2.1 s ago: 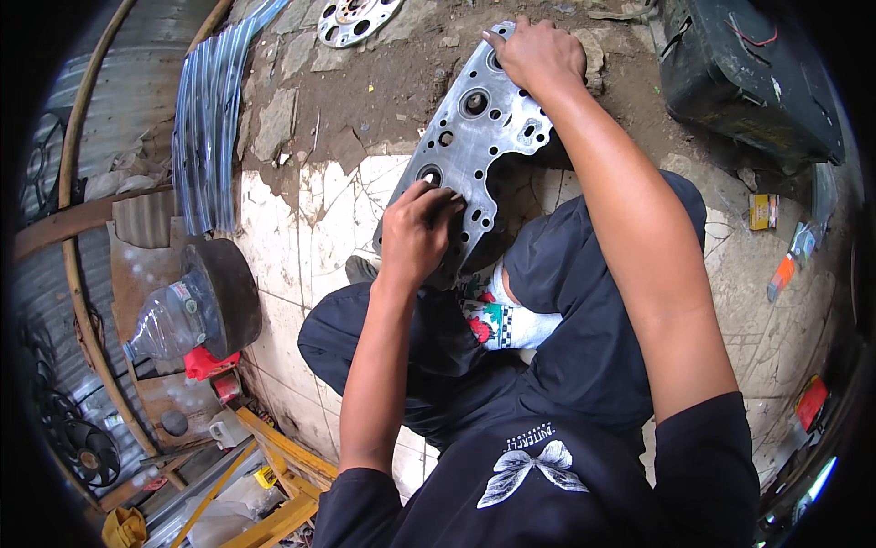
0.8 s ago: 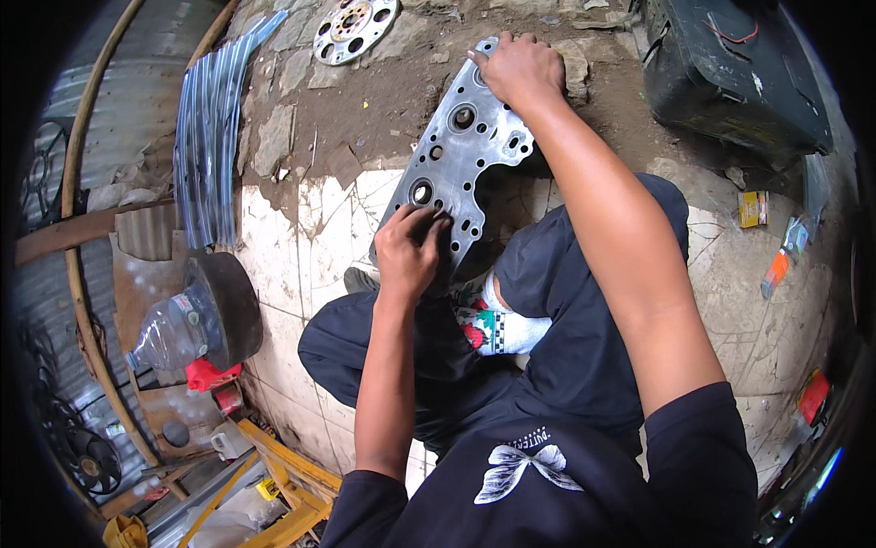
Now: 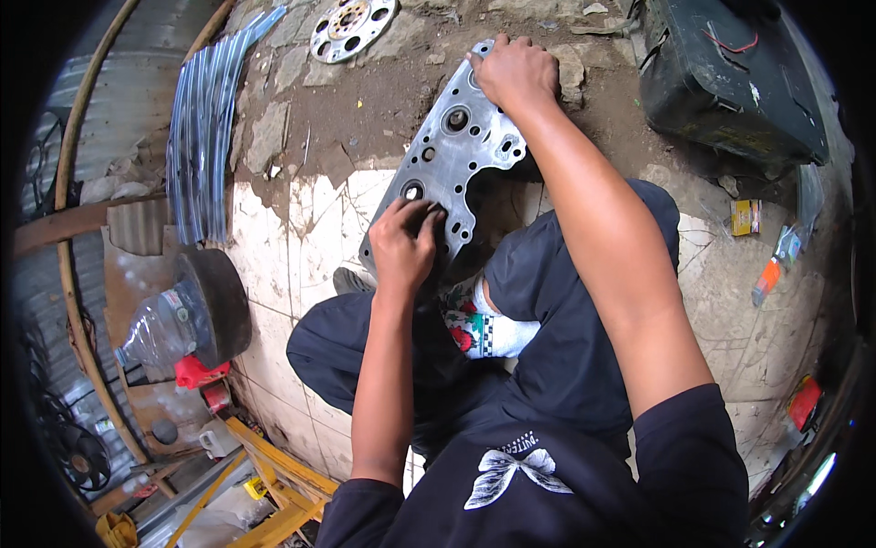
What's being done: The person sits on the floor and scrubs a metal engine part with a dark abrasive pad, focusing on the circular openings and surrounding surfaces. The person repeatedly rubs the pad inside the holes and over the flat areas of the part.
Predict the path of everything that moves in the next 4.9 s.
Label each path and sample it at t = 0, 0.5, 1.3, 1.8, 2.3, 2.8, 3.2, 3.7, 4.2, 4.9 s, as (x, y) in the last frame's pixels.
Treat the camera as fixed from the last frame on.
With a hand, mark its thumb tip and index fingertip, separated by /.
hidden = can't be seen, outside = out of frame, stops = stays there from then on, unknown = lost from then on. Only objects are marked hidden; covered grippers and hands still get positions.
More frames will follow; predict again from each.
right hand: (470, 59)/(509, 46) (491, 58)/(513, 47) (481, 56)/(513, 44) (480, 57)/(513, 46) (479, 56)/(511, 47) (477, 57)/(508, 46) (495, 57)/(509, 46) (477, 57)/(508, 44) (492, 59)/(504, 48) (488, 57)/(506, 51)

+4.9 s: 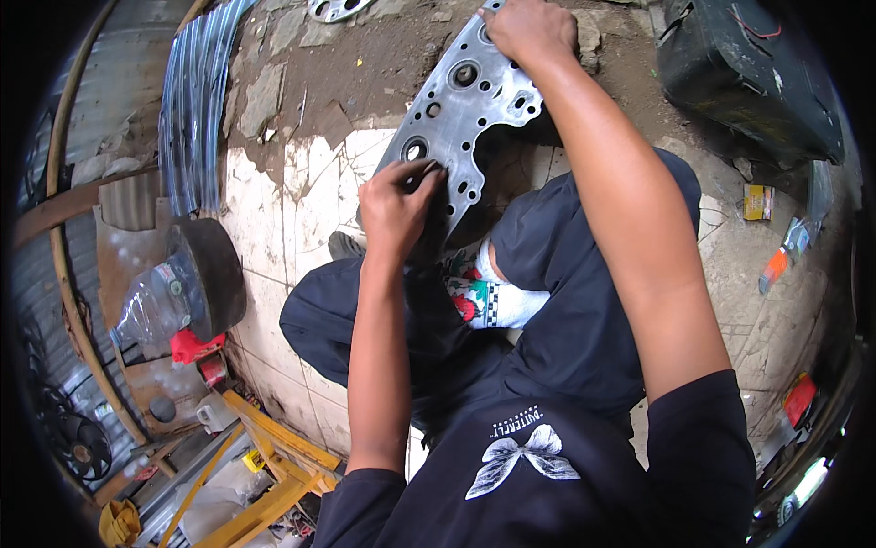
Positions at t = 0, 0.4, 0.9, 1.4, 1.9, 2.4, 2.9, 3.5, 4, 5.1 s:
silver metal cylinder head: (461, 119) (460, 122) (460, 124) (489, 132) stops
dark brown abrasive pad: (420, 174) (416, 176) (386, 190) (365, 170) (381, 174) (398, 157) (410, 148) (458, 160) (446, 159) (427, 146)
left hand: (437, 174)/(425, 163) (436, 182)/(425, 168) (395, 186)/(392, 178) (333, 177)/(350, 156) (357, 167)/(348, 158) (363, 170)/(361, 160) (397, 165)/(395, 160) (391, 154)/(390, 153) (393, 152)/(391, 151) (399, 151)/(397, 152)
right hand: (496, 15)/(516, 11) (498, 16)/(514, 8) (504, 21)/(518, 12) (345, 146)/(350, 127) (358, 171)/(357, 152) (351, 166)/(365, 150) (415, 160)/(400, 135) (468, 166)/(454, 156) (456, 172)/(441, 156) (424, 164)/(424, 143)

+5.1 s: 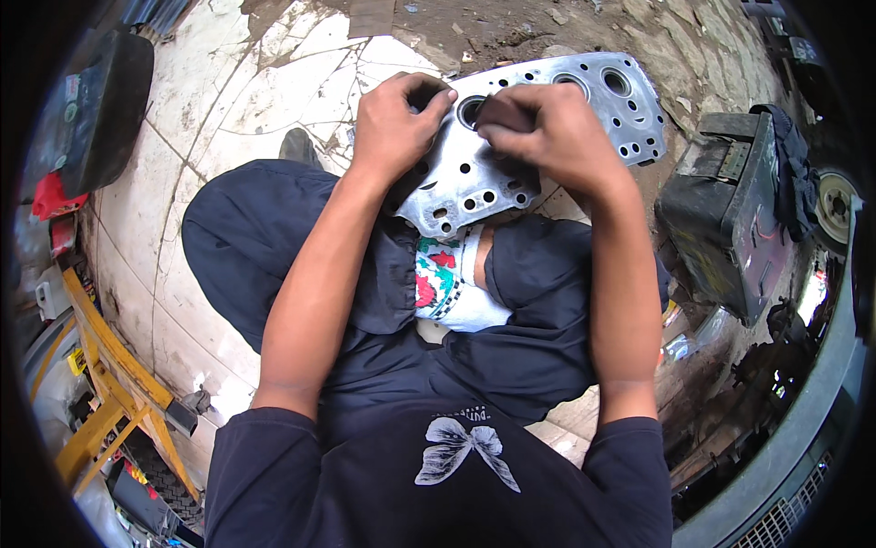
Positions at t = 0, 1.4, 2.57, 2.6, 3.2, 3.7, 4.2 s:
dark brown abrasive pad: (504, 118) (486, 140) (527, 129) (537, 125) (508, 99) (512, 98) (499, 110)
left hand: (455, 95)/(441, 90) (442, 95)/(405, 108) (439, 96)/(408, 104) (439, 97)/(409, 103) (469, 107)/(469, 101) (475, 106)/(474, 103) (450, 96)/(459, 93)
right hand: (491, 132)/(498, 112) (480, 150)/(484, 132) (505, 140)/(516, 109) (517, 136)/(532, 106) (493, 117)/(501, 89) (499, 119)/(513, 89) (496, 93)/(513, 64)

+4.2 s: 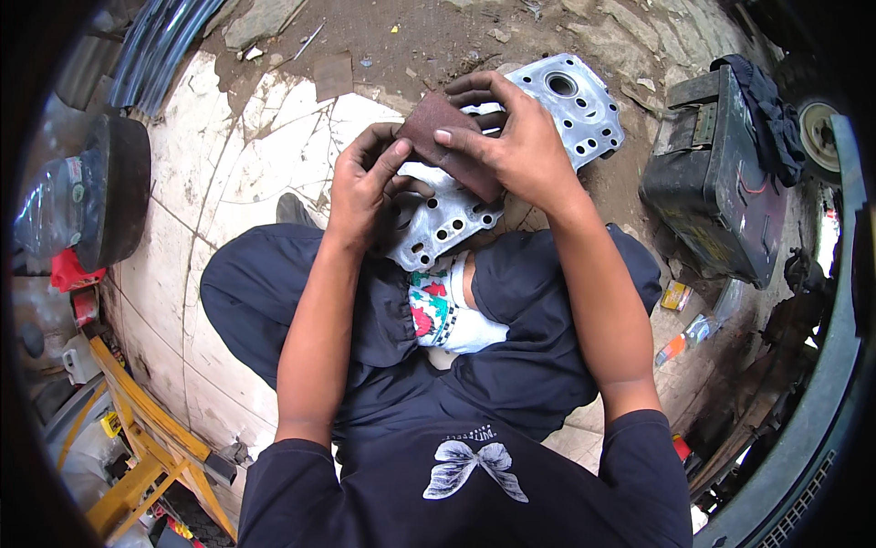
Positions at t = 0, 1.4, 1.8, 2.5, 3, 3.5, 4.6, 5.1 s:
dark brown abrasive pad: (450, 144) (408, 177) (417, 175) (436, 180) (436, 181) (438, 175) (418, 170) (428, 168)
left hand: (404, 142)/(414, 136) (384, 138)/(393, 131) (411, 176)/(416, 155) (442, 192)/(432, 173) (442, 191)/(426, 166) (441, 189)/(429, 159) (432, 182)/(416, 172) (435, 186)/(424, 176)
right hand: (441, 130)/(453, 98) (403, 161)/(411, 145) (573, 67)/(569, 67) (615, 48)/(595, 44) (588, 52)/(581, 47) (582, 61)/(592, 45) (575, 79)/(633, 35) (579, 81)/(619, 38)

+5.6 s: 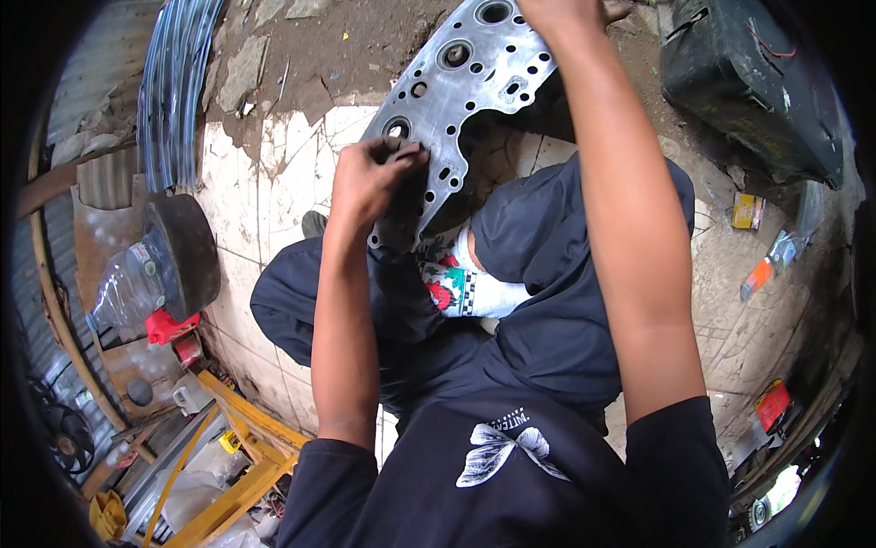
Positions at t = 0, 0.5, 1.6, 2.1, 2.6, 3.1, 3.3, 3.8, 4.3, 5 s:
silver metal cylinder head: (448, 101) (446, 102) (440, 104) (438, 103) (440, 103) (440, 103) (443, 101) (458, 118) (473, 121) (441, 115)
dark brown abrasive pad: (405, 153) (403, 156) (399, 168) (400, 156) (406, 155) (385, 166) (366, 158) (388, 138) (378, 137) (351, 131)
left hand: (420, 159)/(410, 157) (422, 165)/(412, 161) (405, 174)/(400, 155) (404, 163)/(399, 152) (414, 162)/(397, 150) (390, 173)/(375, 163) (376, 165)/(367, 151) (440, 149)/(371, 115) (392, 133)/(371, 109) (351, 131)/(355, 129)
right hand: outside outside (497, 0)/outside outside outside outside (503, 0)/outside (496, 2)/outside outside (349, 133)/(356, 96)

